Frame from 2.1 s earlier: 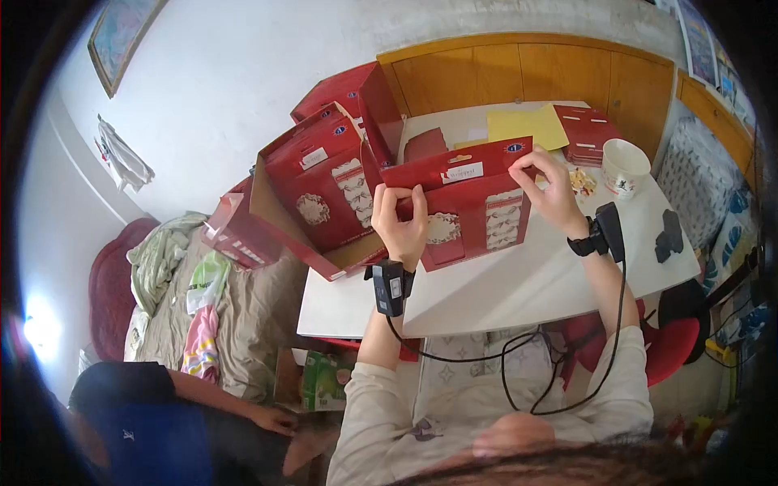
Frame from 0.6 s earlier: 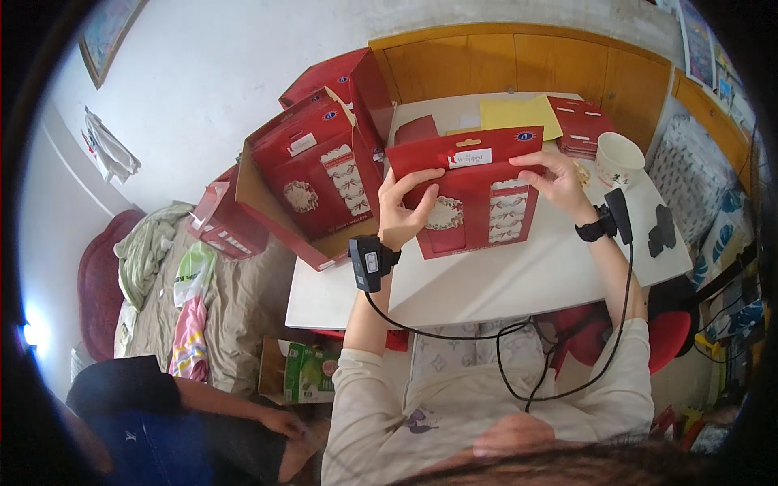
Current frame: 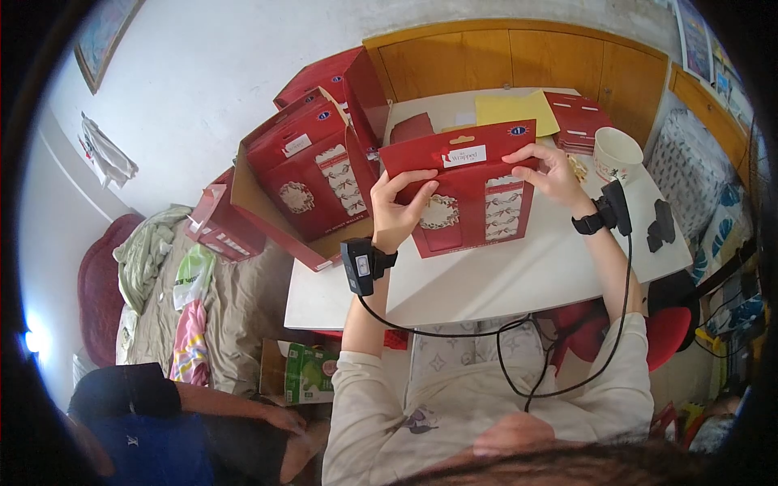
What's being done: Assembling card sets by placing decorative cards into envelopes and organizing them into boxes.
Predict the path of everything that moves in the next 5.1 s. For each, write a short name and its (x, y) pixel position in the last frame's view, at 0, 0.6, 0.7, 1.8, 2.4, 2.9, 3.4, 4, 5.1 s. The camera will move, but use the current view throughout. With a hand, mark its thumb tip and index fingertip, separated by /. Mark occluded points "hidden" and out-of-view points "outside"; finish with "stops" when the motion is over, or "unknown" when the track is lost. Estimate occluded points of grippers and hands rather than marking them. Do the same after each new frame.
red card wallet with wreath print: (464, 191) (466, 192) (465, 193) (466, 196) (466, 196) (442, 166) (270, 109) (314, 167) (297, 167)
left hand: (436, 184)/(432, 173) (432, 186)/(432, 177) (428, 185)/(430, 177) (441, 188)/(438, 178) (434, 198)/(417, 174) (339, 210)/(328, 200) (375, 226)/(357, 209) (395, 226)/(390, 220) (388, 201)/(393, 224)
right hand: (514, 173)/(507, 160) (513, 173)/(507, 165) (516, 171)/(511, 163) (501, 175)/(499, 166) (512, 151)/(519, 118) (485, 100)/(483, 76) (281, 54)/(292, 31) (306, 120)/(300, 107) (288, 117)/(282, 100)

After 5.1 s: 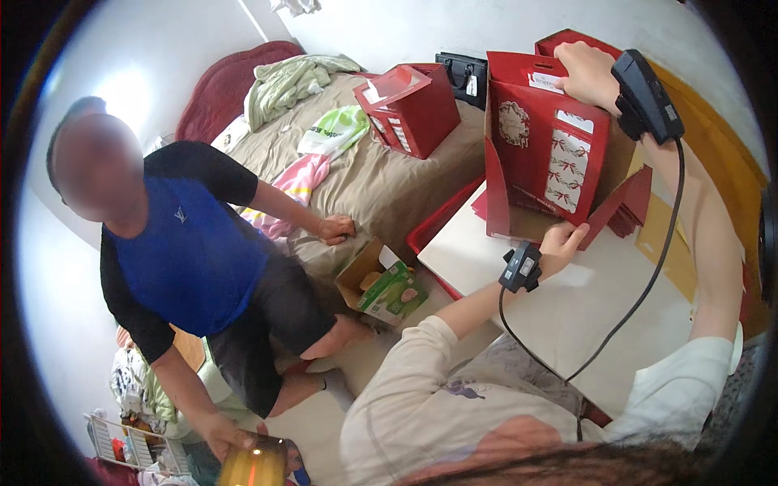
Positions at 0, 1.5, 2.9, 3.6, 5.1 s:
red card wallet with wreath print: (543, 136) (545, 161) (547, 167) (545, 162) (695, 178)
red cardboard display box: (550, 160) (550, 160) (550, 159) (548, 152) (704, 171)
left hand: (586, 226)/(571, 244) (631, 331)/(637, 333) (506, 215)/(488, 196) (509, 223)/(499, 208) (659, 194)/(658, 165)
right hand: (560, 80)/(562, 60) (621, 216)/(624, 206) (572, 238)/(587, 199) (572, 233)/(601, 197) (684, 225)/(698, 224)

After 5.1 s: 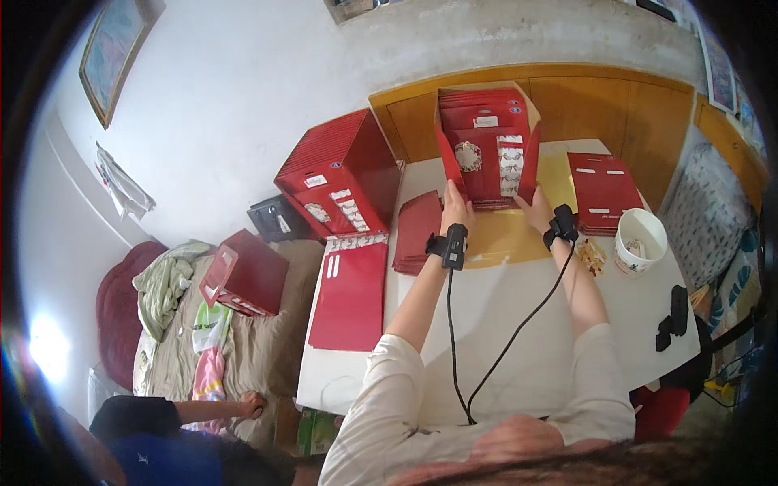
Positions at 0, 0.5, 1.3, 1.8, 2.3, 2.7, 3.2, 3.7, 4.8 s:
red cardboard display box: (487, 146) (480, 169) stops
red and white card sheet: (350, 295) (350, 295) (344, 293) (478, 287) (492, 328) (490, 336) (492, 371) (481, 365) (484, 373)
left hand: (466, 202)/(446, 181) (414, 268)/(404, 249) (353, 305)/(351, 304) (424, 310)/(432, 319) (450, 309)/(457, 300) (453, 316)/(460, 305) (442, 332)/(459, 327) (452, 331)/(456, 326) (499, 326)/(488, 335)
right hand: (516, 198)/(531, 181) (520, 239)/(530, 216) (506, 306)/(510, 286) (557, 284)/(531, 262) (526, 306)/(519, 283) (524, 310)/(515, 300) (530, 330)/(518, 326) (540, 330)/(516, 319) (508, 319)/(505, 326)

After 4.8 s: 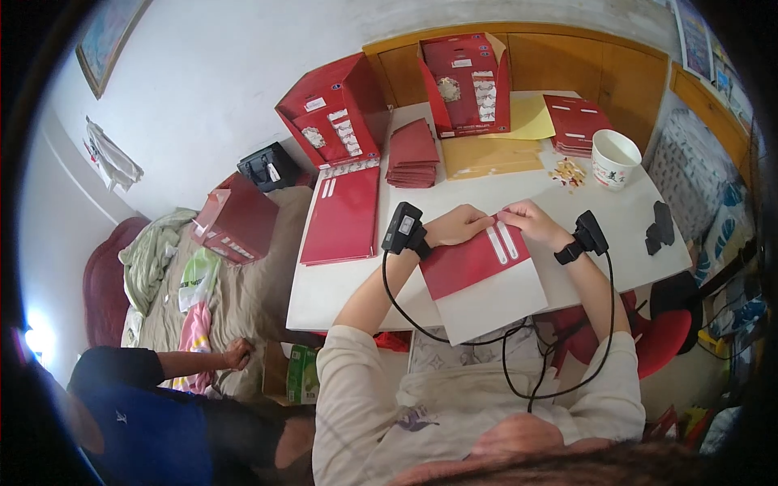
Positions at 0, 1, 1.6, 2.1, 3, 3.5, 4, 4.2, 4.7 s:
red and white card sheet: (481, 273) (475, 230) (479, 218) (467, 206) (485, 250) (481, 235) (477, 210) stops
left hand: (492, 222)/(482, 235) (430, 198)/(438, 207) (443, 219)/(452, 207) (396, 191)/(446, 182) (481, 230)/(488, 229) (473, 221)/(486, 221) (477, 228)/(477, 215) (470, 220)/(470, 205) (470, 222)/(470, 207)
right hand: (500, 214)/(497, 226) (510, 216)/(503, 207) (514, 218)/(502, 195) (505, 212)/(486, 203) (499, 196)/(494, 219) (492, 206)/(480, 228) (488, 220)/(480, 211) (485, 226)/(479, 205) (505, 191)/(500, 174)

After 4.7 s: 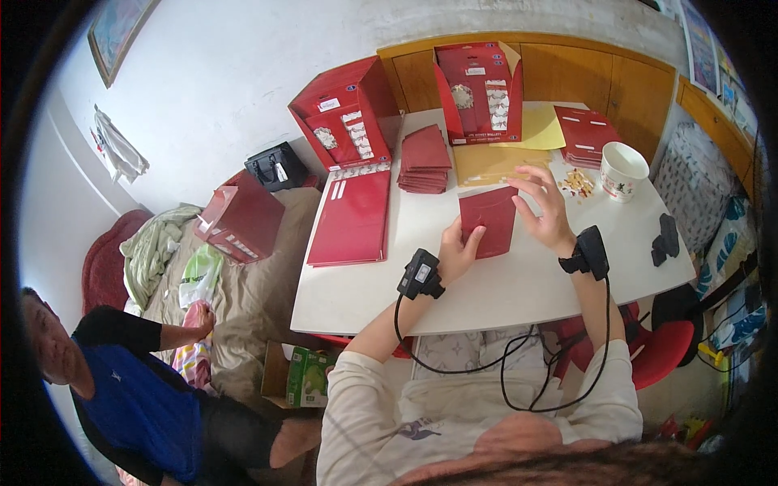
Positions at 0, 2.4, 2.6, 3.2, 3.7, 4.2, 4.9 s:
red and white card sheet: (487, 222) (512, 191) stops
red and white card sheet: (350, 217) (350, 217) (350, 217) (352, 214) (413, 140) (509, 223) (499, 263)
left hand: (482, 228)/(482, 213) (389, 203)/(379, 206) (390, 206)/(361, 207) (379, 206)/(366, 212) (354, 185)/(359, 180) (455, 204)/(463, 200) (449, 231)/(468, 227)
right hand: (518, 198)/(514, 181) (528, 200)/(540, 223) (540, 195)/(554, 215) (536, 193)/(548, 212) (538, 185)/(531, 182) (533, 199)/(526, 198) (542, 231)/(523, 234)

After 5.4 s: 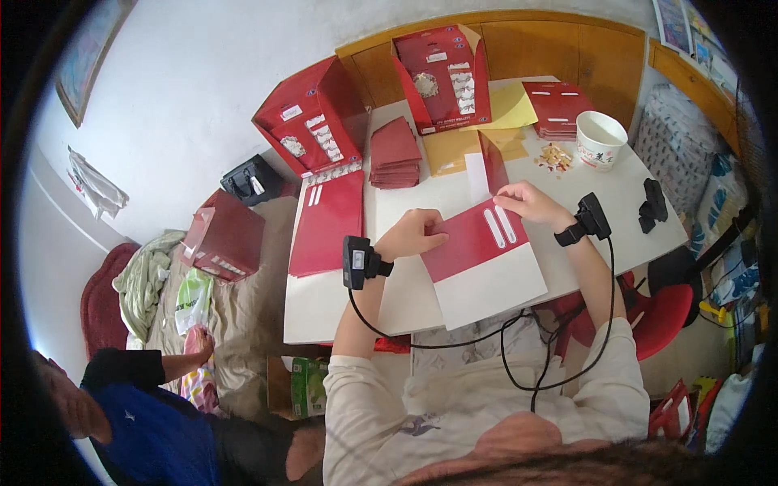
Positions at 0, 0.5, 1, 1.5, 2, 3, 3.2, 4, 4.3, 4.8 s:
red and white card sheet: (481, 261) (486, 265) (486, 216) (467, 216) (471, 209) (482, 249) (480, 235) (455, 203) (446, 217) (431, 210)
left hand: (443, 234)/(436, 236) (474, 221)/(454, 244) (422, 209)/(439, 225) (434, 206)/(438, 205) (423, 205)/(438, 199) (475, 226)/(481, 221) (475, 222)/(485, 225) (450, 212)/(460, 211) (435, 203)/(444, 199) (419, 201)/(424, 199)
right hand: (496, 201)/(492, 206) (495, 202)/(497, 211) (518, 166)/(514, 174) (508, 187)/(501, 180) (507, 201)/(497, 189) (484, 188)/(478, 200) (493, 181)/(488, 196) (473, 217)/(477, 245) (471, 226)/(485, 252) (491, 187)/(506, 213)

